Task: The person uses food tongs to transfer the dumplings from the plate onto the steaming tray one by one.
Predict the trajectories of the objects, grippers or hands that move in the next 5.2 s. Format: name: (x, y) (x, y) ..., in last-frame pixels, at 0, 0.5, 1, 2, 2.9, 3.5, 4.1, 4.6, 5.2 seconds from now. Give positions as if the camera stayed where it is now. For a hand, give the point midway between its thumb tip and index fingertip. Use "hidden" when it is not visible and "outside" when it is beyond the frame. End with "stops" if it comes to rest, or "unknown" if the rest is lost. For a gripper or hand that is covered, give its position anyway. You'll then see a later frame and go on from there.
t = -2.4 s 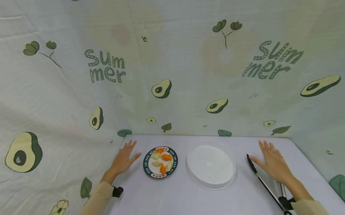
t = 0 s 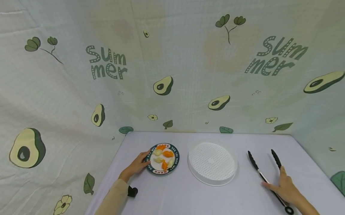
black-tipped metal tongs: (272, 179) (272, 177) (271, 172) (228, 163) (198, 171) (189, 174) (186, 173) (183, 171) (183, 171)
right hand: (279, 176) (280, 177) (279, 170) (233, 164) (200, 171) (191, 174) (188, 175) (185, 174) (185, 174)

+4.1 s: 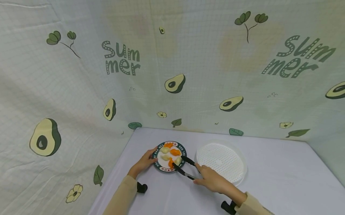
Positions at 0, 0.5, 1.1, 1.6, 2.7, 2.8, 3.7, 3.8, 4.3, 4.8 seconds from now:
black-tipped metal tongs: (195, 173) (191, 171) (191, 171) (194, 168) (223, 160) (225, 162) (229, 162) (229, 162) (230, 160) (218, 161)
pale cream dumpling: (178, 161) (177, 160) (177, 159) (179, 156) (207, 146) (209, 147) (215, 149) stops
right hand: (196, 175) (192, 174) (193, 175) (196, 170) (224, 162) (226, 162) (232, 164) (232, 164) (232, 162) (220, 163)

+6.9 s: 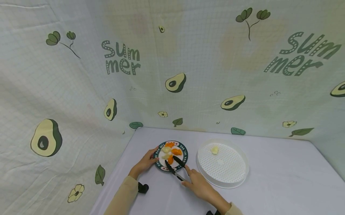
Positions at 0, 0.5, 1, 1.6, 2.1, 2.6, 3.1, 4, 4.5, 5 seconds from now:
black-tipped metal tongs: (184, 174) (184, 174) (184, 175) (192, 171) (209, 167) (220, 166) (221, 166) (220, 164) (216, 160) (203, 161)
orange dumpling: (170, 160) (171, 160) (171, 160) (176, 155) (193, 148) (205, 148) (207, 152) stops
right hand: (184, 177) (184, 177) (184, 177) (192, 173) (209, 168) (221, 167) (222, 168) (223, 167) (218, 163) (205, 162)

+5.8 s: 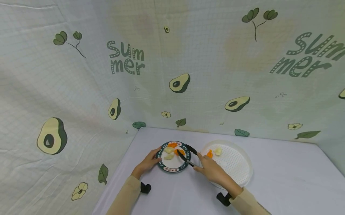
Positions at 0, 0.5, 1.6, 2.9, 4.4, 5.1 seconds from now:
black-tipped metal tongs: (196, 160) (192, 160) (191, 164) (196, 163) (225, 176) (224, 177)
orange dumpling: (181, 152) (181, 152) (182, 155) (185, 151) (210, 161) (210, 165)
right hand: (197, 163) (194, 163) (193, 166) (197, 166) (227, 178) (227, 180)

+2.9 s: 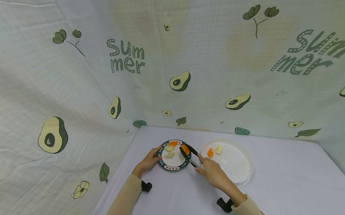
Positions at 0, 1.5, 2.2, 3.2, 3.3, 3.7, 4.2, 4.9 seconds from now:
black-tipped metal tongs: (197, 161) (226, 174) (225, 175) (213, 167) (211, 167) (196, 165) (189, 163) (188, 164)
orange dumpling: (185, 149) (211, 159) (210, 163) stops
right hand: (198, 164) (228, 176) (227, 178) (214, 169) (211, 168) (197, 166) (189, 165) (187, 166)

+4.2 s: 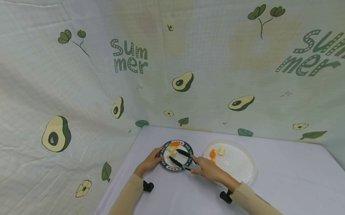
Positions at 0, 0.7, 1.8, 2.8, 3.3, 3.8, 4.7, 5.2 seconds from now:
black-tipped metal tongs: (191, 164) (190, 164) (198, 165) (232, 170) (239, 172) (238, 173) (223, 163) (204, 159)
pale cream dumpling: (173, 155) (174, 155) (183, 154) (216, 156) (222, 158) (221, 159) (221, 159) hidden
right hand: (192, 166) (189, 167) (199, 167) (234, 174) (242, 176) (242, 175) (225, 165) (206, 159)

